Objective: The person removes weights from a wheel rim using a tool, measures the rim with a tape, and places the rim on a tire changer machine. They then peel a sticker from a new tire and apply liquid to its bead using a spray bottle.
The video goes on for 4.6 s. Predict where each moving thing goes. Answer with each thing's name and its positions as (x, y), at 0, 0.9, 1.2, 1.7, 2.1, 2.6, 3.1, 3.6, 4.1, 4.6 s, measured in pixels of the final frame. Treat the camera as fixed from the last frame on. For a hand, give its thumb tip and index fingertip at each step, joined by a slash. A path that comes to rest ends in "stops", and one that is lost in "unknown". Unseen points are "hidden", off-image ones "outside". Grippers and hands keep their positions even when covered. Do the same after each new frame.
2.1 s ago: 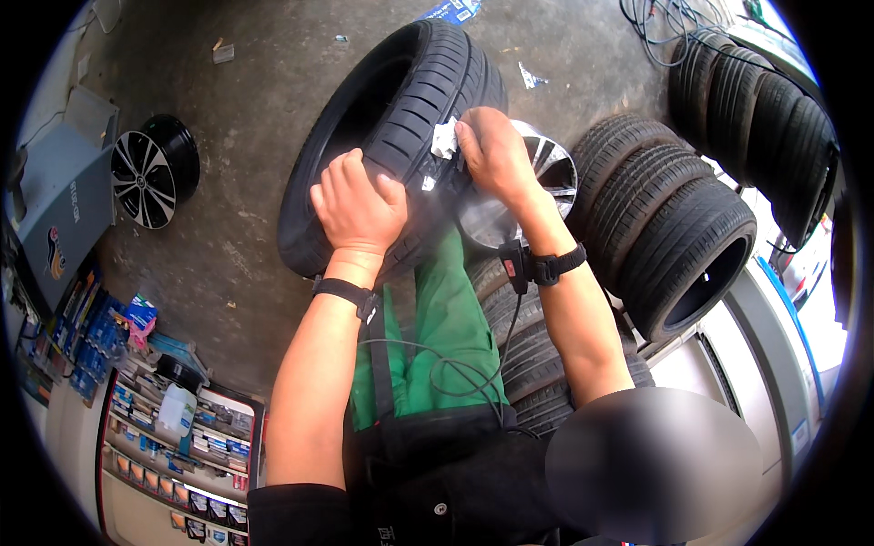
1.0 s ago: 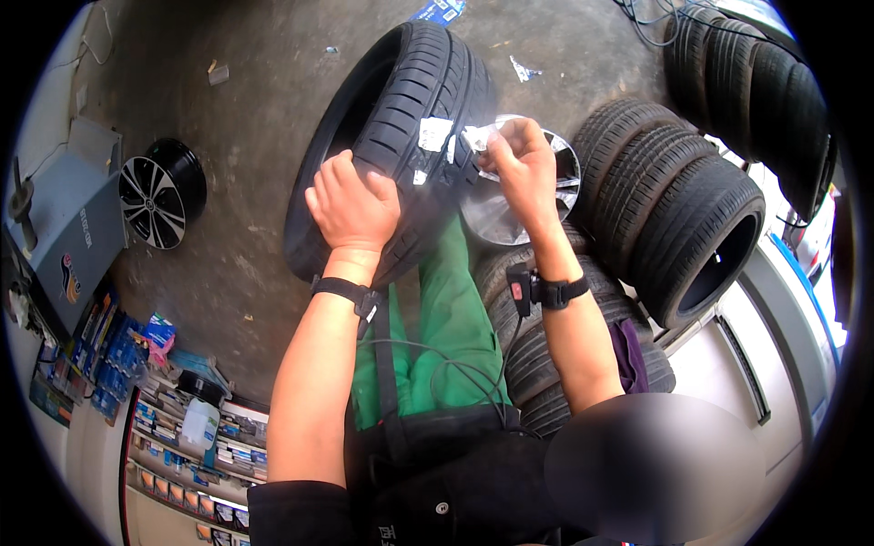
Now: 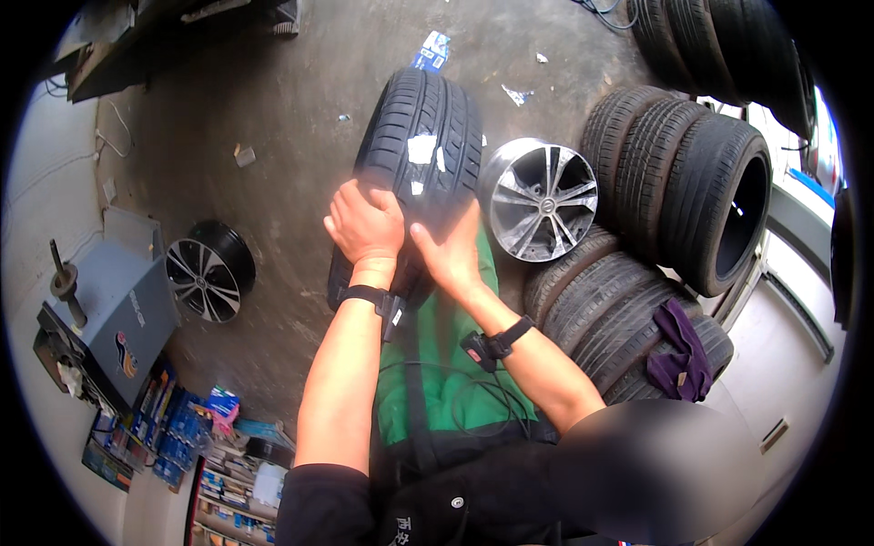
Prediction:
new black tire: (410, 177) (405, 62) (414, 10) outside outside outside outside outside outside hidden
left hand: (373, 192)/(355, 183) (359, 75)/(331, 83) outside/(329, 4) outside outside outside outside outside outside unknown
right hand: (417, 228)/(474, 193) (434, 25)/(469, 39) (417, 2)/(453, 31) outside outside outside outside outside outside unknown

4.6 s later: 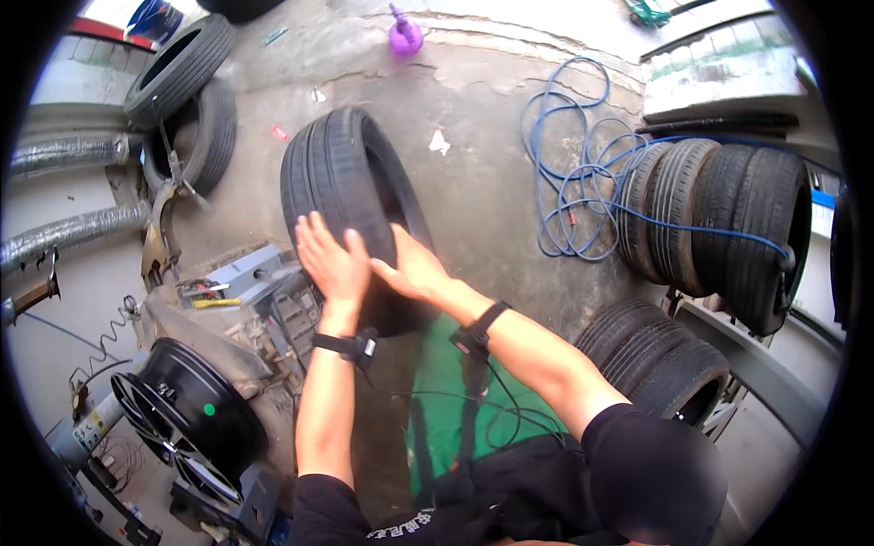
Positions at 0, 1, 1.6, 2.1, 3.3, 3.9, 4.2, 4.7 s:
new black tire: (355, 216) (316, 45) (313, 52) (309, 65) (306, 73) (305, 75) (306, 76) (304, 87)
purple spray bottle: (404, 37) (404, 37) (402, 54) (396, 55) (457, 97) (407, 51) (398, 36) (424, 70)
left hand: (348, 226)/(309, 210) (263, 47)/(260, 37) (248, 40)/(248, 34) (236, 50)/(236, 44) (235, 52)/(236, 45) (237, 58)/(237, 51) (237, 61)/(236, 54) (234, 65)/(219, 71)
right hand: (374, 260)/(398, 226) (414, 42)/(426, 46) (401, 49)/(406, 64) (391, 56)/(400, 69) (442, 112)/(455, 116) (415, 57)/(424, 66) (395, 31)/(405, 43) (424, 82)/(435, 88)

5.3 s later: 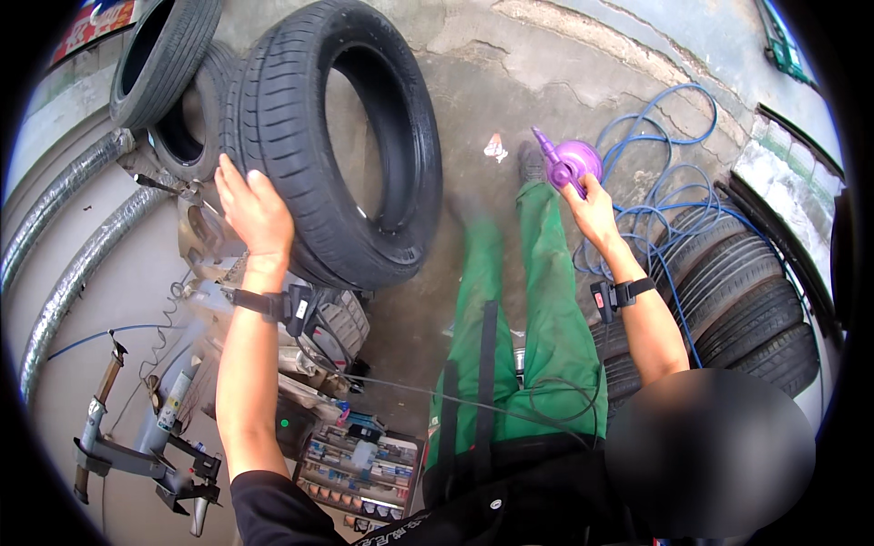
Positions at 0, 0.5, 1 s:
new black tire: (332, 143) (353, 161) (374, 218)
purple spray bottle: (572, 164) (586, 199) (606, 242)
left hand: (255, 173)/(222, 157) (328, 253)/(286, 208) (349, 267)/(363, 240)
right hand: (562, 182)/(578, 190) (611, 211)/(606, 225) (630, 261)/(624, 269)

